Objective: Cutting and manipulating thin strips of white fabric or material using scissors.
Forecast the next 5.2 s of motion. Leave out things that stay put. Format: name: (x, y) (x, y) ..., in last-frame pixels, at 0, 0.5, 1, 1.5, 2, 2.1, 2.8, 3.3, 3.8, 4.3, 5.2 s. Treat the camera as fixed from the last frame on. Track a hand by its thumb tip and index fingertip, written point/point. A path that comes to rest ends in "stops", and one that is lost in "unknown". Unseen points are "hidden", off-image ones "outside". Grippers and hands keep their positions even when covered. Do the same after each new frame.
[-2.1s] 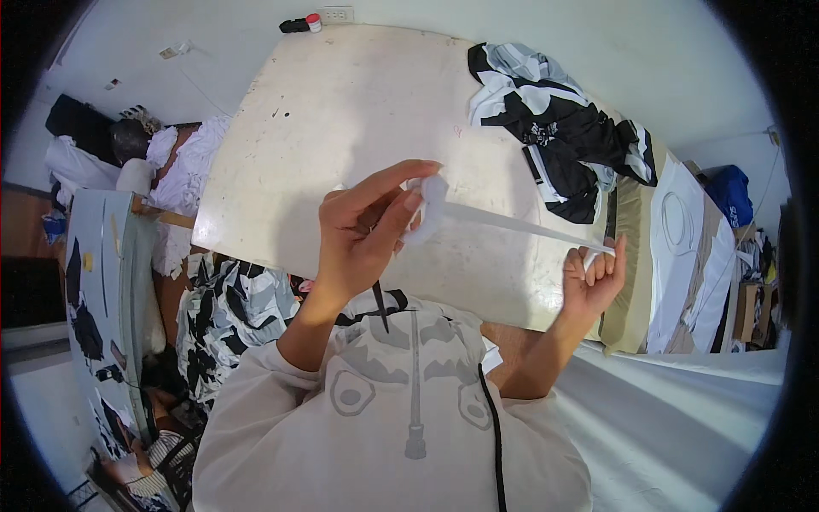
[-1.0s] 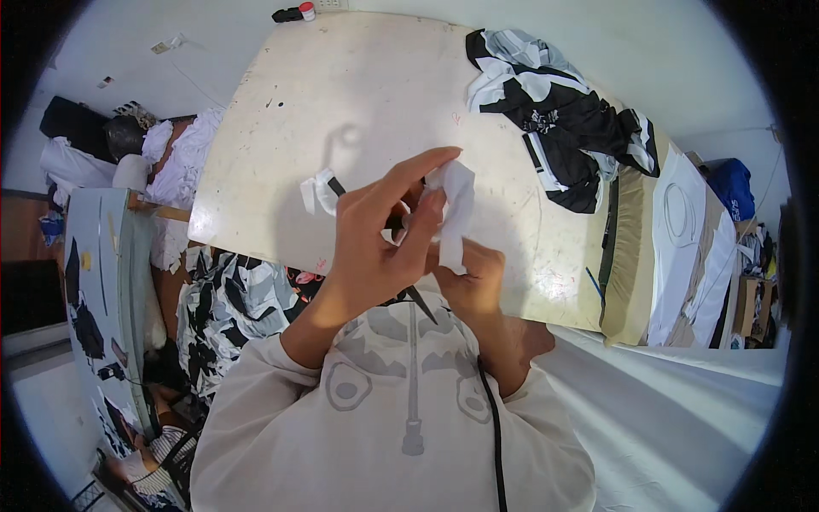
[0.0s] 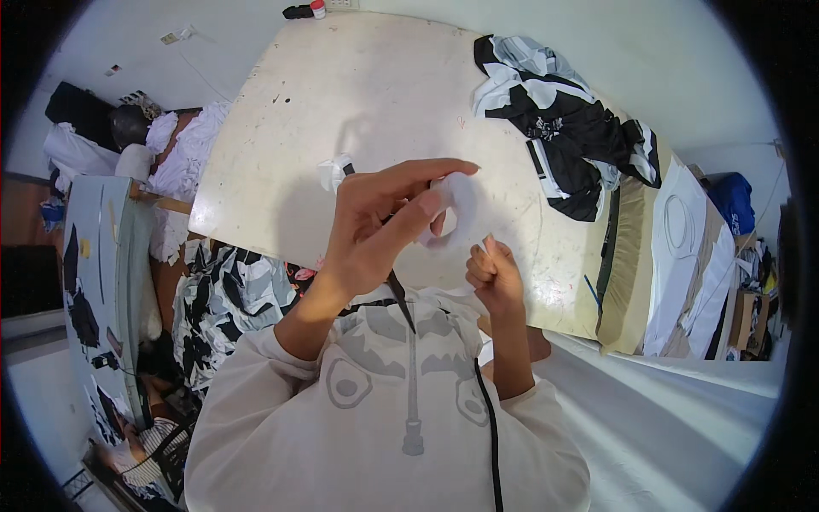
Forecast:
black scissors with white-wrapped handles: (385, 266) (384, 249) (371, 252) (363, 260) (387, 235) (391, 235) (413, 234) (415, 244) (413, 259) (394, 277) (375, 262)
thin white fabric strip: (463, 211) (544, 207) (532, 196) (521, 184) (427, 229) (422, 229) (482, 223) (477, 239) (462, 236) (478, 237) (522, 236)
left hand: (439, 200)/(464, 168) (450, 223)/(460, 202) (417, 238)/(427, 193) (416, 228)/(447, 197) (430, 179)/(447, 164) (425, 179)/(442, 160) (456, 210)/(485, 195) (456, 228)/(485, 216) (435, 223)/(460, 211) (428, 229)/(452, 210) (428, 217)/(464, 202)
right hand: (490, 236)/(495, 263) (636, 174)/(629, 197) (615, 149)/(610, 165) (596, 133)/(590, 134) (414, 344)/(416, 334) (428, 345)/(425, 332) (488, 224)/(490, 191) (466, 246)/(468, 213) (488, 232)/(485, 223) (540, 213)/(539, 188) (632, 231)/(635, 214)

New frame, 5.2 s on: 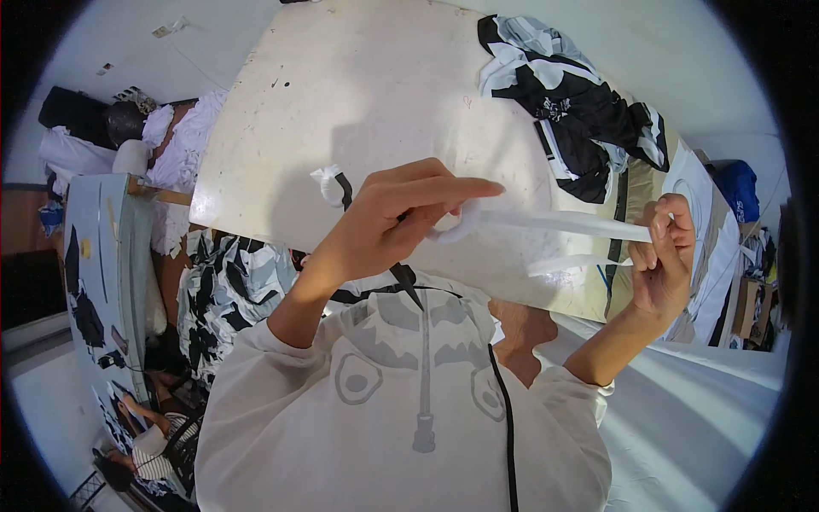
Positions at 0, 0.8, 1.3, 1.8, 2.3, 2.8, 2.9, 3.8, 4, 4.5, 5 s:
black scissors with white-wrapped handles: (388, 253) (417, 219) (409, 205) (397, 207) (404, 203) (421, 203) (418, 200) (414, 188) (416, 180) (413, 178) (424, 170)
thin white fabric strip: (544, 223) (495, 194) (468, 172) (453, 150) (414, 190) (406, 140) (407, 150) (424, 188) (426, 184) (417, 181) (419, 162)
left hand: (443, 202)/(482, 187) (483, 232)/(484, 218) (425, 218)/(436, 207) (414, 211)/(415, 199) (422, 213)/(413, 205) (414, 207)/(423, 209) (411, 202)/(419, 205) (419, 206)/(427, 203) (422, 203)/(430, 196) (404, 195)/(417, 188) (401, 166)/(410, 170)
right hand: (654, 219)/(657, 201) (550, 189)/(542, 172) (516, 161)/(504, 142) (466, 92)/(451, 80) (396, 139)/(375, 127) (394, 64)/(382, 60) (396, 88)/(388, 85) (431, 224)/(429, 196) (417, 230)/(419, 189) (408, 221)/(412, 184) (416, 197)/(426, 171)

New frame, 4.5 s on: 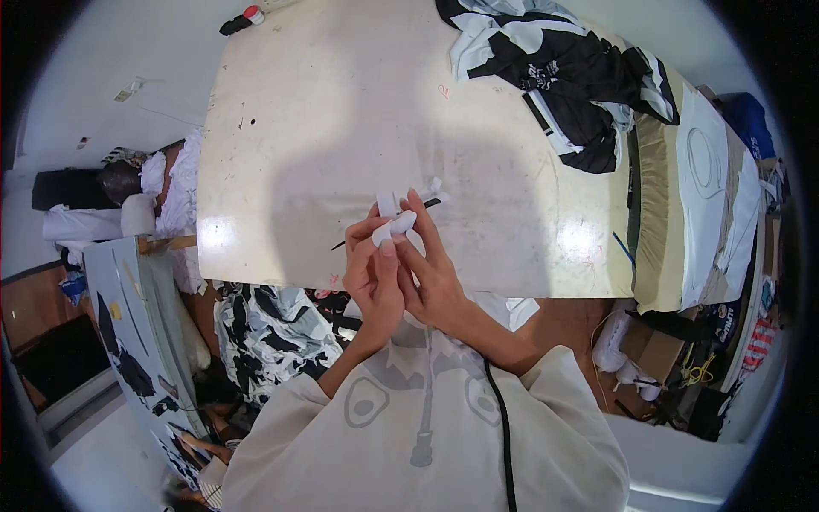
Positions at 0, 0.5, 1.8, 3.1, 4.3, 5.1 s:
black scissors with white-wrapped handles: (389, 223) (398, 209) (378, 214) (403, 235) (409, 227) (417, 229)
thin white fabric strip: (394, 223) (391, 201) (437, 241) (427, 235) (436, 226) (451, 233)
left hand: (382, 245)/(396, 232) (372, 213)/(384, 213) (360, 199)/(372, 212) (417, 251)/(423, 236) (423, 233)/(430, 225) (436, 240)/(438, 232)
right hand: (396, 264)/(389, 230) (399, 237)/(401, 211) (518, 271)/(528, 280) (434, 235)/(433, 226) (458, 234)/(446, 215) (457, 219)/(455, 214)

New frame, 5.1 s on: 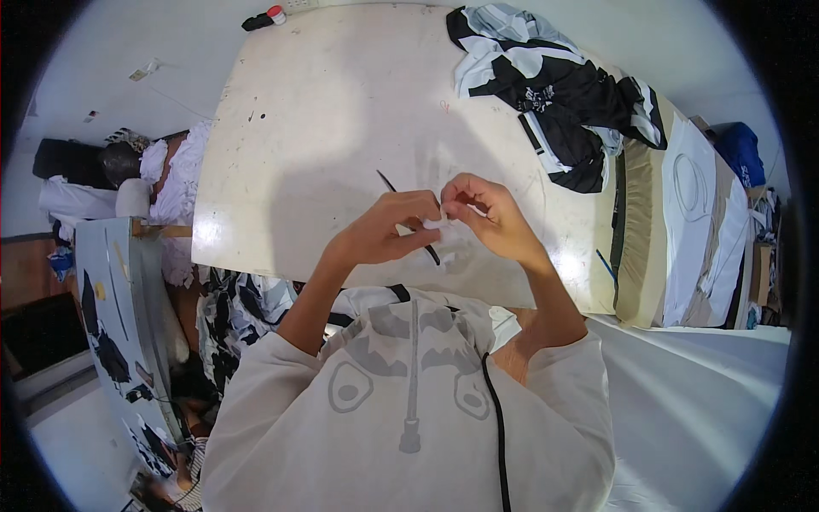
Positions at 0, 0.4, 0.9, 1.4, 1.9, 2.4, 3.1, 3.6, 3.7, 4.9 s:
black scissors with white-wrapped handles: (411, 218) (410, 220) (412, 220) (401, 217) (405, 225) (405, 224) (407, 230) stops
thin white fabric strip: (442, 224) (440, 224) (449, 217) (438, 228) (443, 240) (441, 233) (436, 230) (440, 236) (441, 229) (462, 211)
left hand: (428, 230)/(430, 222) (429, 235)/(433, 223) (431, 235)/(431, 224) (411, 233)/(415, 225) (419, 244)/(419, 234) (415, 239)/(421, 230) (430, 244)/(424, 233) (428, 244)/(429, 231) (429, 242)/(432, 229) (450, 235)/(441, 235)
right hand: (448, 211)/(447, 206) (451, 211)/(437, 199) (456, 186)/(449, 183) (450, 222)/(436, 208) (514, 156)/(508, 152) (455, 212)/(452, 201) (450, 230)/(438, 203) (448, 229)/(446, 224) (451, 227)/(451, 221) (502, 198)/(502, 195)

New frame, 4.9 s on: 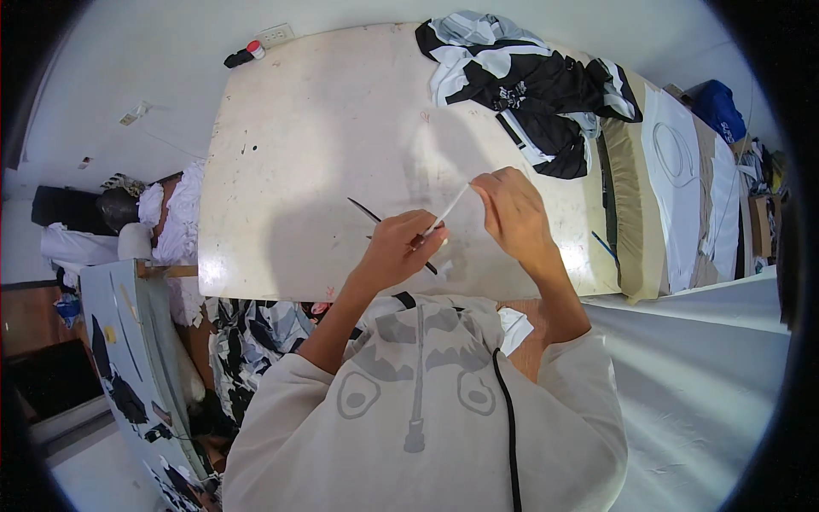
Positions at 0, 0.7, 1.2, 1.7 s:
black scissors with white-wrapped handles: (397, 236) (372, 236) stops
thin white fabric strip: (449, 207) (431, 246) (428, 235) (414, 248)
left hand: (442, 232)/(434, 234) (428, 248)/(424, 236) (422, 250)/(422, 241) (418, 257)/(410, 234)
right hand: (483, 188)/(482, 184) (441, 262)/(442, 272) (477, 219)/(471, 230) (430, 254)/(427, 249)

